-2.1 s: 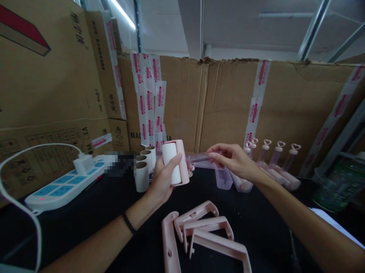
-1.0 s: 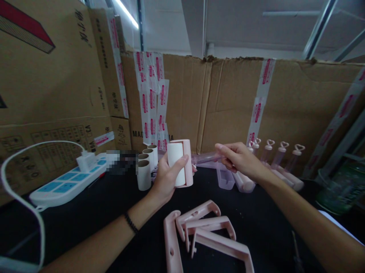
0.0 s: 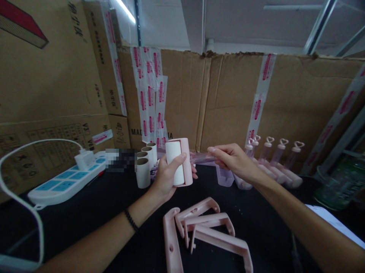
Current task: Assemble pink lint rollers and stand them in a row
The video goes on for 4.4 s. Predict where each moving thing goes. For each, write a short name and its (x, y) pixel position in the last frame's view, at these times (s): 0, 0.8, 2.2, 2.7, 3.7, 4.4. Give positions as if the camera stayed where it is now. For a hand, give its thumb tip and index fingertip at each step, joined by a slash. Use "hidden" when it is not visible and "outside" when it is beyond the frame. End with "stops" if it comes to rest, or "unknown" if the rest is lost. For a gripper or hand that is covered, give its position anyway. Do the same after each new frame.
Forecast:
pink lint roller: (179, 162) (185, 168) (189, 187) (167, 181) (161, 178) (160, 167)
translucent pink handle tube: (203, 159) (209, 165) (195, 160) (170, 142) (186, 155) (198, 164)
pink heart-shaped cap: hidden hidden hidden hidden (198, 148) (208, 169)
left hand: (188, 154)/(188, 157) (195, 159)/(199, 160) (199, 171)/(202, 161) (178, 142)/(177, 147) (195, 160)/(193, 159) (205, 171)/(196, 171)
right hand: (209, 149)/(214, 165) (207, 174)/(205, 171) (188, 158)/(198, 160) (189, 160)/(191, 157) (197, 145)/(201, 146) (202, 162)/(212, 173)

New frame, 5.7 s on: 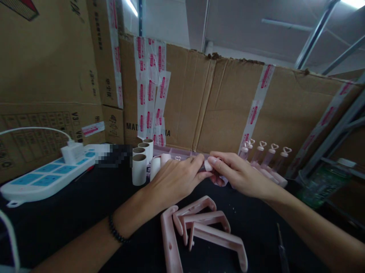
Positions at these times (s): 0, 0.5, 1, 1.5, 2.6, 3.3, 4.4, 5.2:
pink lint roller: (160, 165) (160, 166) (162, 168) (168, 168) (163, 167) (163, 167) (161, 169) (190, 166)
translucent pink handle tube: (201, 166) (204, 169) hidden hidden hidden hidden hidden (179, 138)
pink heart-shaped cap: (209, 165) (211, 168) (214, 171) (217, 177) (216, 171) (216, 172) (213, 172) (174, 116)
left hand: (210, 173)/(200, 165) (211, 177)/(200, 169) (212, 181)/(202, 173) (214, 186)/(206, 183) (209, 179)/(200, 173) (211, 181)/(201, 174) (211, 181)/(201, 174) (188, 134)/(181, 132)
right hand: (206, 161)/(215, 178) (210, 165)/(214, 180) (212, 168)/(218, 182) (217, 177)/(223, 188) (216, 162)/(219, 179) (217, 162)/(222, 179) (213, 161)/(219, 180) (223, 161)/(229, 164)

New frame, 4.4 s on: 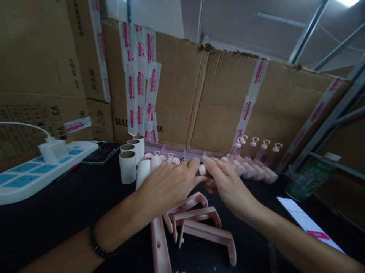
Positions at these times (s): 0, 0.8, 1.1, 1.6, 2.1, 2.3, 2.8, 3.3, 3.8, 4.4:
pink lint roller: (149, 168) (187, 161) (181, 159) (179, 152) (203, 159) (211, 162) (219, 170) (222, 169) (224, 169) (231, 170)
translucent pink handle tube: hidden (166, 134) (155, 136) (150, 138) (167, 146) (171, 148) (179, 151) (191, 144) (216, 154) (226, 157)
pink heart-shaped cap: (202, 170) (159, 112) (142, 118) (131, 125) (146, 132) (152, 134) (161, 134) (191, 118) (219, 139) (230, 142)
translucent roller cover: (216, 174) (216, 174) (217, 162) (227, 154) (242, 163) (242, 166) (234, 172) (220, 175) (224, 172) (234, 171)
translucent roller cover: hidden hidden hidden hidden hidden hidden hidden (228, 152) (228, 152) (226, 140)
left hand: (201, 178)/(192, 172) (176, 130)/(170, 128) (163, 125)/(160, 130) (151, 129)/(154, 133) (172, 135)/(168, 141) (177, 139)/(173, 144) (186, 144)/(182, 150) (179, 133)/(181, 133) (194, 147)/(196, 145) (212, 156)/(210, 151)
right hand: (202, 158)/(209, 177) (214, 158)/(221, 160) (207, 170)/(218, 170) (219, 161)/(227, 148) (222, 155)/(213, 153) (217, 159)/(212, 154) (213, 163)/(210, 155) (206, 190)/(204, 165) (212, 184)/(216, 171) (213, 184)/(222, 169)

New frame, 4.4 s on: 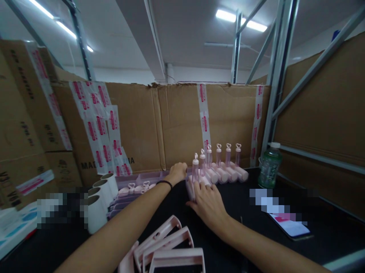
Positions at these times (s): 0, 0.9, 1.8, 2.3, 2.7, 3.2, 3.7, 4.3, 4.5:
pink lint roller: (193, 188) (193, 187) (189, 178) (186, 177) (179, 181) stops
translucent pink handle tube: (196, 174) (195, 173) (191, 163) (189, 163) (188, 165) stops
pink heart-shaped cap: (196, 159) (194, 159) (191, 152) (189, 151) (187, 155) stops
translucent roller cover: (190, 191) (190, 189) (188, 181) (186, 179) hidden hidden hidden hidden hidden
translucent roller cover: (178, 164) (177, 151) (144, 162) (142, 167) (145, 170) (160, 187) (176, 204) stops
white adhesive roll: (96, 215) (96, 215) (96, 215) (96, 215) (96, 215) (96, 215) (96, 215) (87, 223) (88, 214)
left hand: (189, 174)/(187, 169) (170, 147)/(169, 147) (138, 163)/(135, 166) (134, 169)/(133, 171) (136, 172)/(133, 175) (150, 185)/(152, 181) (128, 180)/(129, 181) (98, 212)/(89, 208) (98, 203)/(85, 200)
right hand: (189, 204)/(194, 187) (190, 197)/(197, 188) (189, 193)/(190, 192) (186, 188)/(185, 189) (183, 179)/(183, 184) (169, 193)/(170, 179) (184, 211)/(181, 195) (166, 192)/(165, 186) (153, 197)/(161, 190)

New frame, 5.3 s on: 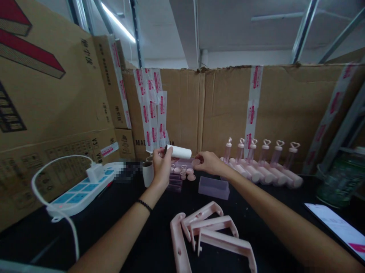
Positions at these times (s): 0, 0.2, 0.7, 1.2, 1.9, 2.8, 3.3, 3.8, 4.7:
white adhesive roll: (179, 152) (182, 154) (181, 153) (181, 153) (182, 155) (172, 158) (179, 161) (186, 163) (186, 166)
round pink end plug: (196, 162) (195, 160) (194, 154) (194, 152) (184, 168) (174, 171) (176, 174) (179, 176) (180, 180)
round pink end plug: (192, 177) (192, 177) (192, 177) (192, 177) hidden (192, 177) (195, 183) (194, 179) (192, 152)
left hand: (172, 148)/(166, 149) (173, 149)/(168, 151) (173, 149)/(168, 152) (172, 148)/(169, 152) (177, 147)/(183, 148) (171, 150)/(169, 144) (180, 152)/(178, 146) (189, 155)/(188, 149) (189, 157)/(189, 152)
right hand: (196, 167)/(196, 163) (195, 165)/(194, 160) (190, 159)/(192, 152) (190, 157)/(192, 151) (181, 175)/(185, 163) (191, 180)/(191, 179) (193, 187)/(198, 180) (193, 180)/(197, 176) (197, 155)/(188, 153)

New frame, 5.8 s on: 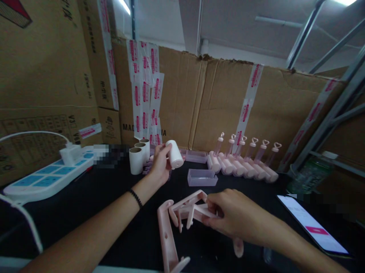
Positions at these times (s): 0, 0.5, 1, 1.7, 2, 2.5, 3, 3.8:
white adhesive roll: (175, 154) (195, 163) (205, 170) (207, 171) (207, 170) (197, 165) (200, 167) (201, 169)
round pink end plug: (177, 164) (197, 177) (209, 186) hidden hidden hidden hidden hidden
pink U-shaped roller frame: (212, 221) (215, 161) (213, 169) (213, 170) (212, 171) (199, 180) (198, 182) (202, 181)
left hand: (173, 144)/(167, 144) (197, 153)/(190, 150) (208, 162)/(198, 158) (211, 163)/(201, 158) (212, 163)/(206, 155) (207, 162)/(206, 150) (210, 168)/(214, 156) (208, 171)/(209, 148)
right hand: (203, 217)/(214, 219) (218, 147)/(208, 161) (219, 158)/(206, 159) (220, 159)/(208, 165) (219, 159)/(209, 160) (212, 159)/(204, 159) (214, 159)/(207, 167) (217, 159)/(212, 158)

